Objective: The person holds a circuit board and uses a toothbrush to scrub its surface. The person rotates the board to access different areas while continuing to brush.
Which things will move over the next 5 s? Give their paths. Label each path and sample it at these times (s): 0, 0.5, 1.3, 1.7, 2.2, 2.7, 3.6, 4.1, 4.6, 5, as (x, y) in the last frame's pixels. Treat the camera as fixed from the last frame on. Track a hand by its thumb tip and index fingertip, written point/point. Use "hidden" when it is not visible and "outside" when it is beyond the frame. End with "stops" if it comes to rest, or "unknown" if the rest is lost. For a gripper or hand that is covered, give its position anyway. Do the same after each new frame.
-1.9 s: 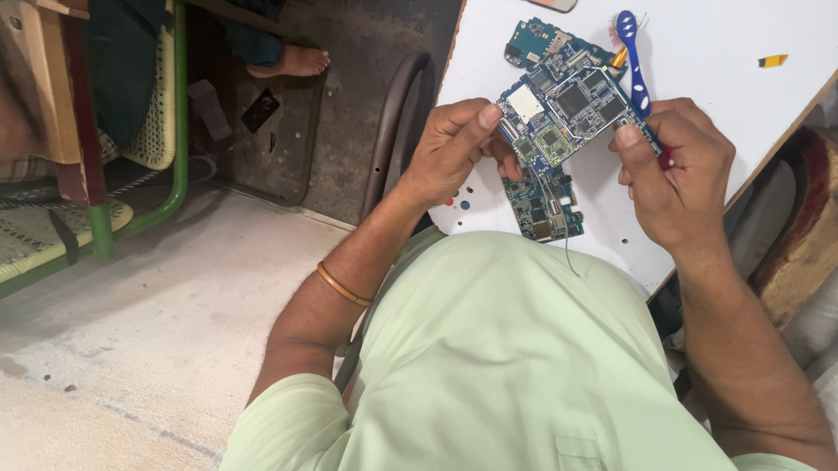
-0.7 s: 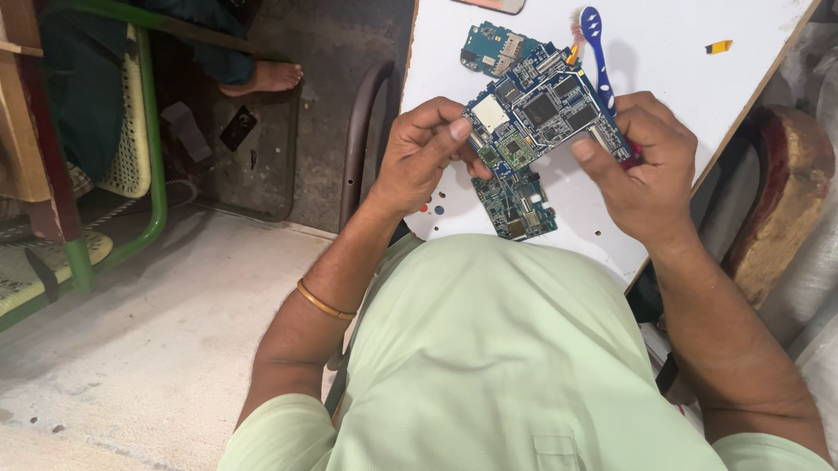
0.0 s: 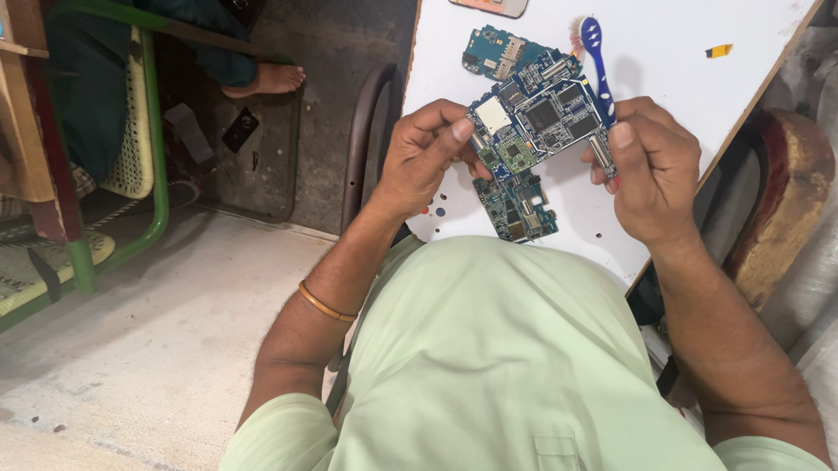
large blue L-shaped circuit board: (538, 115) (535, 122) (509, 96) (523, 114) (518, 116) (523, 128) (528, 135) (529, 136) (530, 141) (530, 144)
blue and pink toothbrush: (605, 97) (598, 108) (607, 93) (600, 90) (594, 98) (635, 74) (648, 71) stops
left hand: (464, 125)/(481, 129) (521, 73)/(534, 70) (467, 57)/(482, 64) (480, 78)/(497, 71) (474, 82)/(492, 73) (484, 89)/(502, 80) (490, 97)/(512, 89) (493, 100)/(512, 91) (499, 108)/(510, 101) (499, 108)/(501, 109)
right hand: (621, 127)/(592, 149) (611, 136)/(587, 152) (594, 138)/(580, 132) (587, 137)/(574, 129) (569, 151)/(568, 138) (596, 133)/(600, 121) (600, 129)/(607, 111) (602, 130)/(608, 109) (601, 131)/(609, 105) (600, 135)/(608, 114)

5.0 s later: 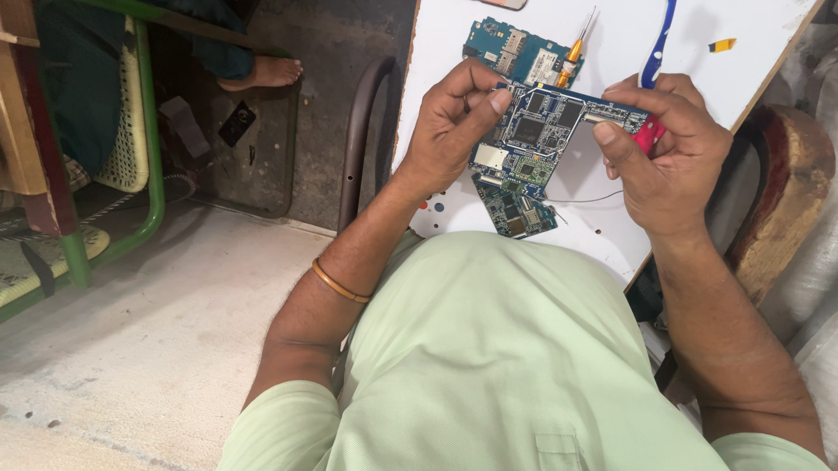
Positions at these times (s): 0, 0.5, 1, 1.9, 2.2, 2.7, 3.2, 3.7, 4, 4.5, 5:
large blue L-shaped circuit board: (532, 136) (530, 134) (529, 137) (526, 135) (526, 137) (526, 139) (585, 80) (573, 79) (548, 78) (570, 115) (575, 130)
blue and pink toothbrush: (653, 63) (652, 63) (649, 65) (642, 71) (638, 72) (626, 80) (679, 64) (665, 68) (626, 85) (670, 70) (662, 71)
left hand: (501, 99)/(502, 100) (500, 100)/(505, 97) (499, 99)/(505, 99) (495, 91)/(502, 99) (498, 96)/(507, 102) (498, 96)/(510, 100) (491, 107)/(518, 98) (500, 107)/(500, 111) (476, 84)/(482, 91) (504, 107)/(502, 110) (515, 118)/(512, 118)
right hand: (602, 126)/(611, 105) (601, 127)/(610, 104) (597, 130)/(609, 108) (625, 113)/(607, 103) (594, 129)/(602, 102) (611, 114)/(600, 132) (700, 86)/(651, 123) (672, 94)/(639, 137) (605, 132)/(597, 147) (659, 106)/(631, 116) (633, 107)/(622, 124)

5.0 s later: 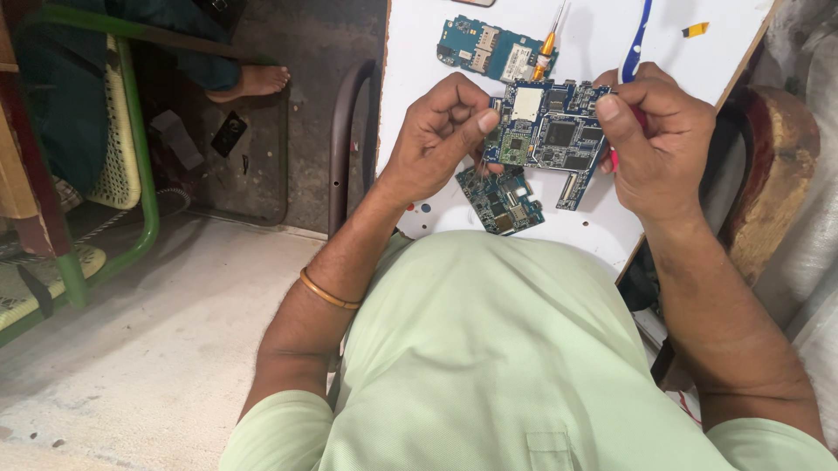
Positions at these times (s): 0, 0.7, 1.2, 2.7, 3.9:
large blue L-shaped circuit board: (550, 127) (536, 87) (540, 91) (554, 94) (546, 91)
blue and pink toothbrush: (631, 64) (605, 67) (610, 66) stops
left hand: (489, 118)/(487, 118) (458, 89)/(473, 91) (464, 89)/(488, 79) (474, 105)/(497, 106) (466, 93)/(482, 108)
right hand: (604, 101)/(596, 118) (591, 111)/(586, 135) (591, 114)/(591, 144) (618, 100)/(592, 121) (603, 112)/(594, 139)

